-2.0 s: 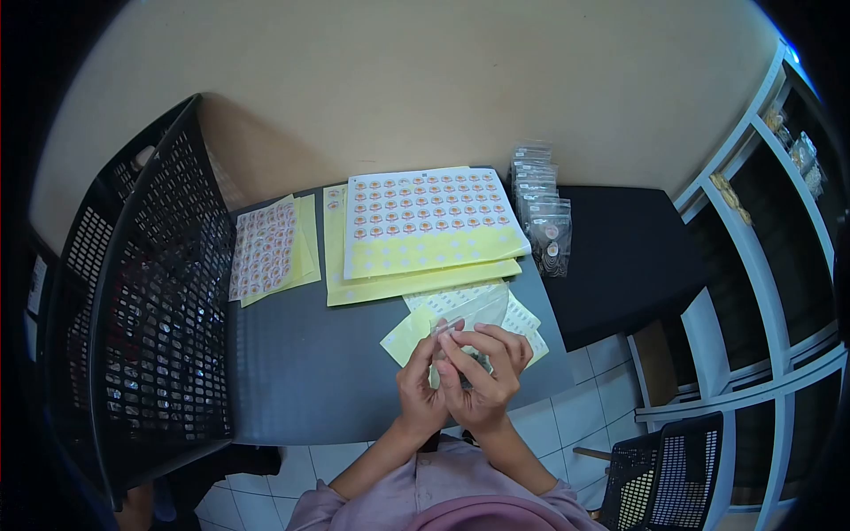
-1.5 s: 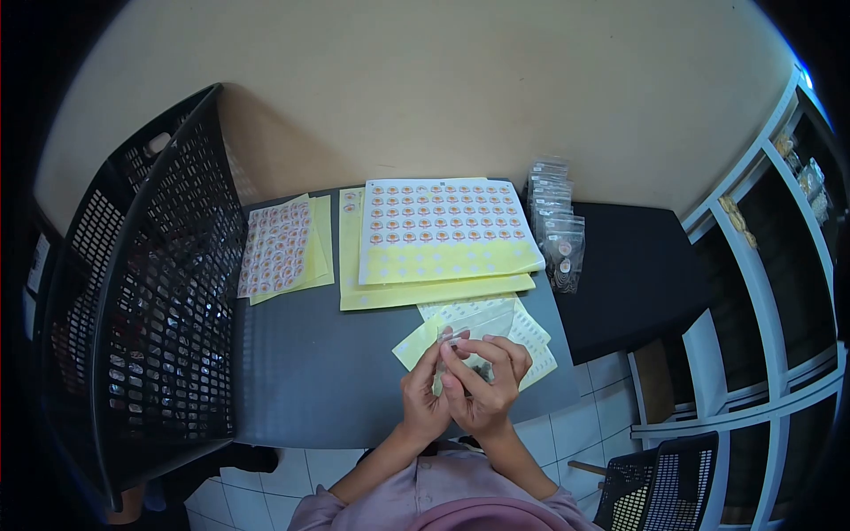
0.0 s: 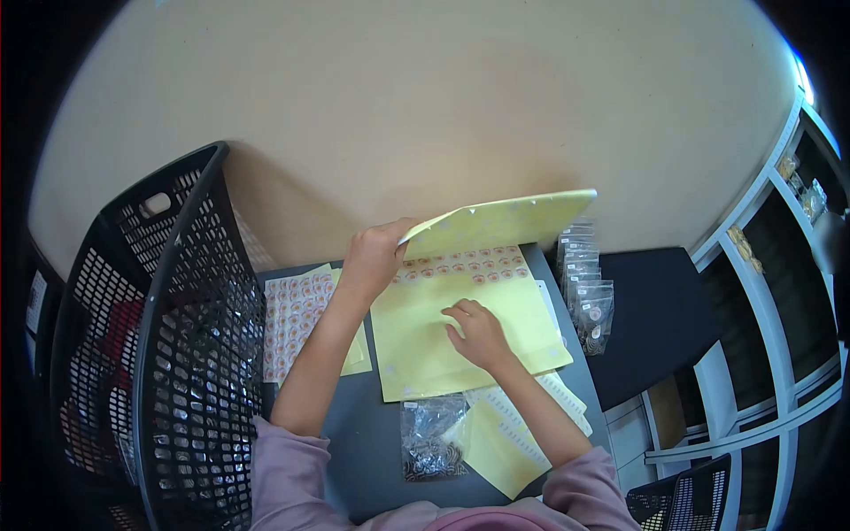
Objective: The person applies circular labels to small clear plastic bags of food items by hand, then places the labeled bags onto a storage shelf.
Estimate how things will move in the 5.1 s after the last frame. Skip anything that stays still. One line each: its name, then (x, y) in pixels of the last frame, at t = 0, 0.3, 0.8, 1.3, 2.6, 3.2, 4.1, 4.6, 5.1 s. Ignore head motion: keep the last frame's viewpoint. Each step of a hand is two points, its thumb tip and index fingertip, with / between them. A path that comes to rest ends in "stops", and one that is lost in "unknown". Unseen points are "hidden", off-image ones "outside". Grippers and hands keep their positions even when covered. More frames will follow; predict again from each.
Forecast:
clear bag of sunflower seeds: (433, 438) (433, 438) (433, 438) (433, 438) (433, 438) (438, 441) (557, 433) (642, 457) (695, 480)
stack of large round-label sheets: (494, 223) (476, 217) (478, 230) (466, 236) (483, 283) (484, 298) stops
round label sticker: hidden hidden (482, 276) (479, 271) (550, 353) (496, 450) (560, 456) (646, 474) (698, 492)
left hand: (409, 241)/(417, 225) (391, 252)/(397, 234) (391, 269)/(395, 252) (392, 281)/(388, 270) (411, 308)/(420, 292) (430, 443)/(413, 429) (545, 442)/(549, 452) (640, 458)/(638, 465) (697, 480)/(697, 483)
right hand: (452, 326)/(448, 315) (460, 293)/(469, 277) (481, 287)/(480, 276) (481, 273)/(480, 268) (557, 360)/(553, 361) (506, 452)/(504, 451) (562, 464)/(569, 462) (641, 506)/(639, 511) (689, 506)/(699, 488)

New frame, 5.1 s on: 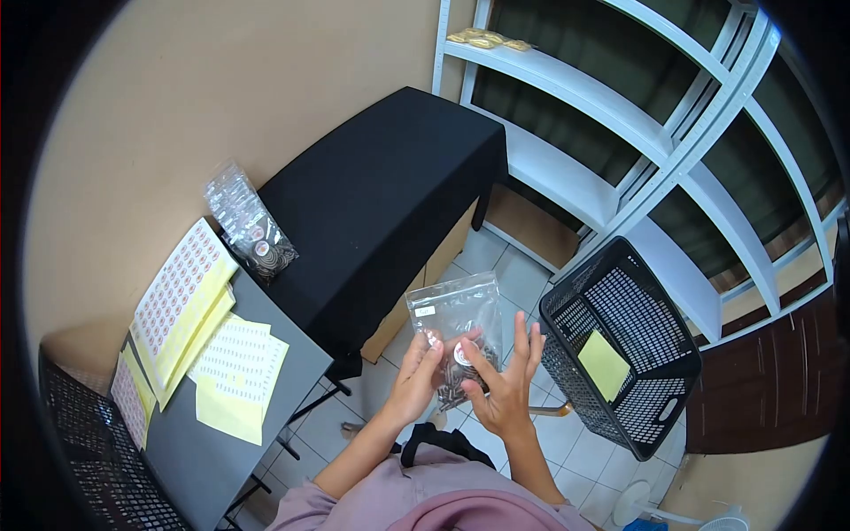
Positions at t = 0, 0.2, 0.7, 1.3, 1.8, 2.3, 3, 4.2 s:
clear bag of sunflower seeds: (457, 335) (475, 321) (512, 311) (513, 290) (431, 183) (350, 191) (421, 143) (547, 51)
round label sticker: (464, 353) (488, 339) (520, 325) (509, 306) (427, 195) (350, 197) (427, 145) (549, 50)
bunch of clear seed bags: (260, 242) (260, 242) (260, 242) (260, 242) (260, 242) (259, 248) (329, 190) (519, 55)
left hand: (436, 339)/(448, 341) (457, 328)/(466, 329) (488, 311)/(495, 314) (510, 310)/(500, 272) (425, 194)/(411, 172) (298, 242)/(252, 261) (361, 197)/(313, 190) (526, 60)/(508, 42)
right hand: (457, 382)/(463, 346) (479, 361)/(489, 322) (529, 341)/(541, 307) (517, 294)/(556, 261) (431, 182)/(456, 158) (354, 189)/(356, 189) (434, 140)/(428, 142) (554, 51)/(558, 54)

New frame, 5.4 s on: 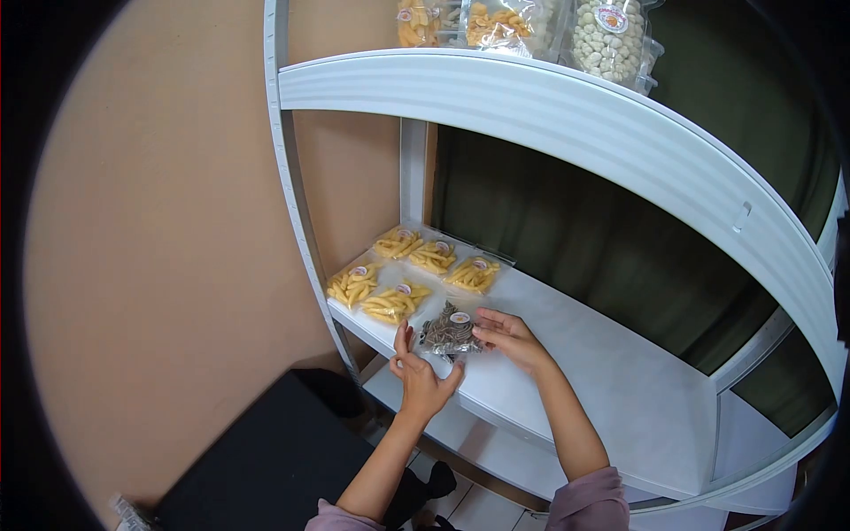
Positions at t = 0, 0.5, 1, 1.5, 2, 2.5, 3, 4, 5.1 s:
bunch of clear seed bags: outside outside outside outside outside hidden (194, 515) (526, 285) (519, 289)
left hand: (458, 365)/(403, 328) (458, 368)/(400, 330) (352, 469)/(293, 453) unknown
right hand: (474, 330)/(474, 311) (457, 338)/(472, 310) (453, 369)/(448, 366) outside outside unknown

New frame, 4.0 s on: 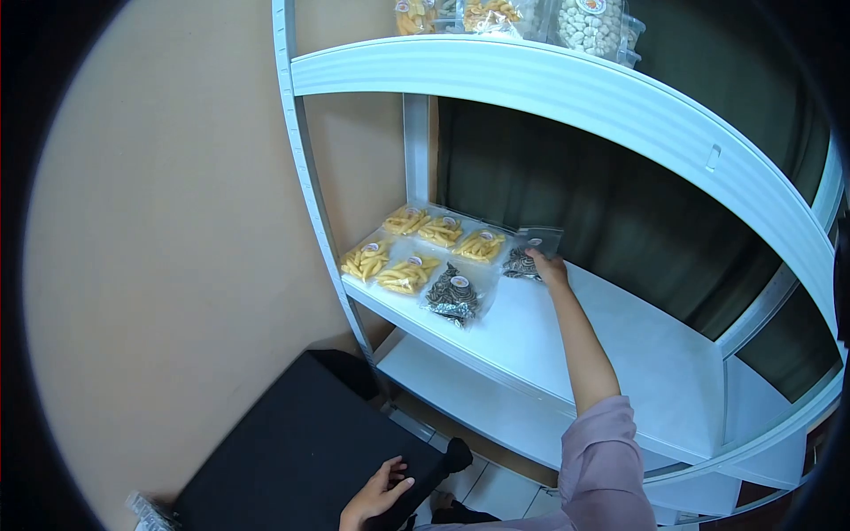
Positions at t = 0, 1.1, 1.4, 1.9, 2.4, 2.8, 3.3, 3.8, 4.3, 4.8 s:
bunch of clear seed bags: outside outside outside outside outside (487, 408) (521, 323) (502, 322) stops
left hand: (412, 480)/(399, 459) outside outside outside outside (426, 517)/(353, 462) (474, 338)/(472, 303) (487, 359)/(491, 325) (466, 398)/(448, 355) outside
right hand: (530, 248)/(547, 254) (305, 462)/(296, 455) outside outside outside (491, 426)/(503, 397) (528, 324)/(564, 310) (510, 311)/(537, 305) (523, 310)/(541, 307) (351, 521)/(343, 517)

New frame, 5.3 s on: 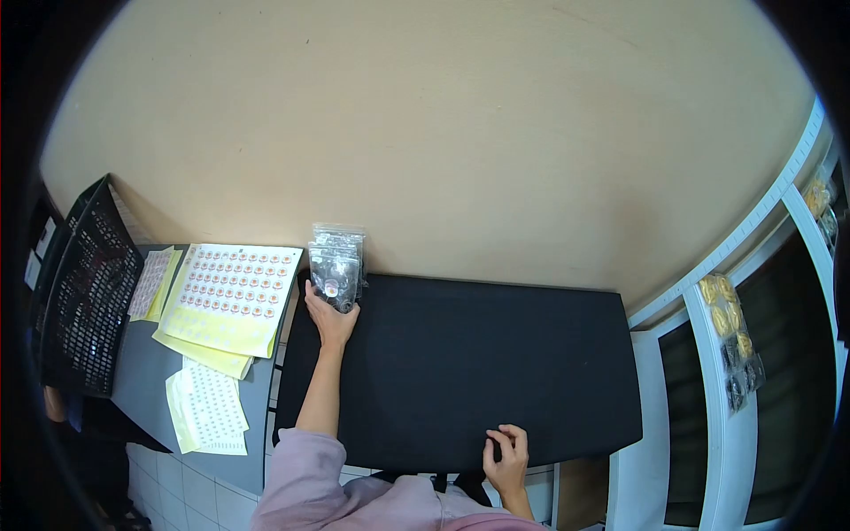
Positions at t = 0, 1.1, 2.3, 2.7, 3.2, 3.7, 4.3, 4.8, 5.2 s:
bunch of clear seed bags: (335, 279) (737, 470) (746, 408) (756, 406) stops
bunch of clear seed bags: hidden (344, 260) (344, 260) (344, 260) (344, 260) (336, 260) (571, 384) (717, 453) (739, 440)
left hand: (354, 304)/(307, 280) (626, 466)/(624, 417) (625, 459)/(635, 424) (624, 438)/(620, 399) (398, 306)/(343, 299) (359, 279)/(313, 264) (561, 417)/(534, 362) (686, 473)/(707, 437) (724, 471)/(745, 438)
right hand: (490, 441)/(491, 433) (736, 478)/(737, 469) (755, 406)/(750, 414) (766, 411)/(776, 414) (571, 434)/(576, 441) (512, 427)/(519, 433) (540, 410)/(558, 387) (704, 465)/(717, 458) (748, 439)/(741, 450)

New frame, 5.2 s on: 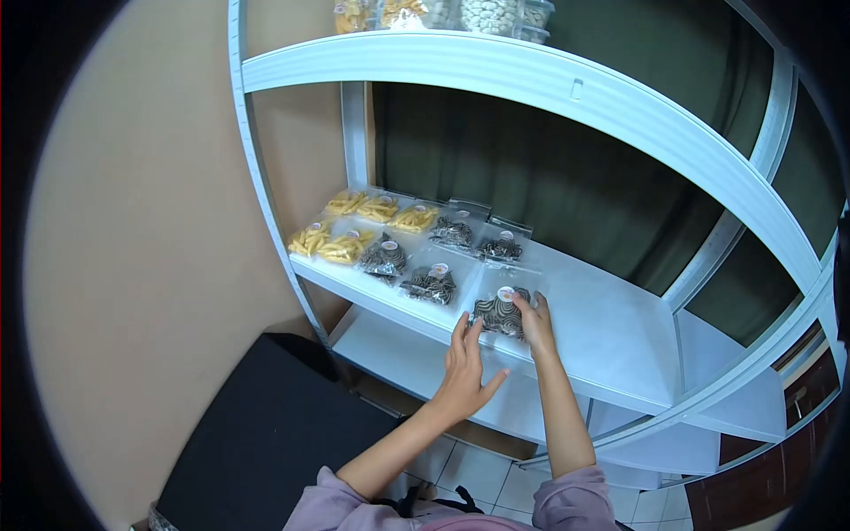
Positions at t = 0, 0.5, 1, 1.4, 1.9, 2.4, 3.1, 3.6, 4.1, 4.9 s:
bunch of clear seed bags: (505, 304) (484, 296) (489, 296) (489, 298) (513, 332) hidden hidden hidden hidden hidden
right hand: (514, 293)/(534, 295) (491, 287)/(522, 281) (506, 288)/(521, 287) (509, 296)/(531, 287) (511, 530)/outside outside outside outside outside unknown

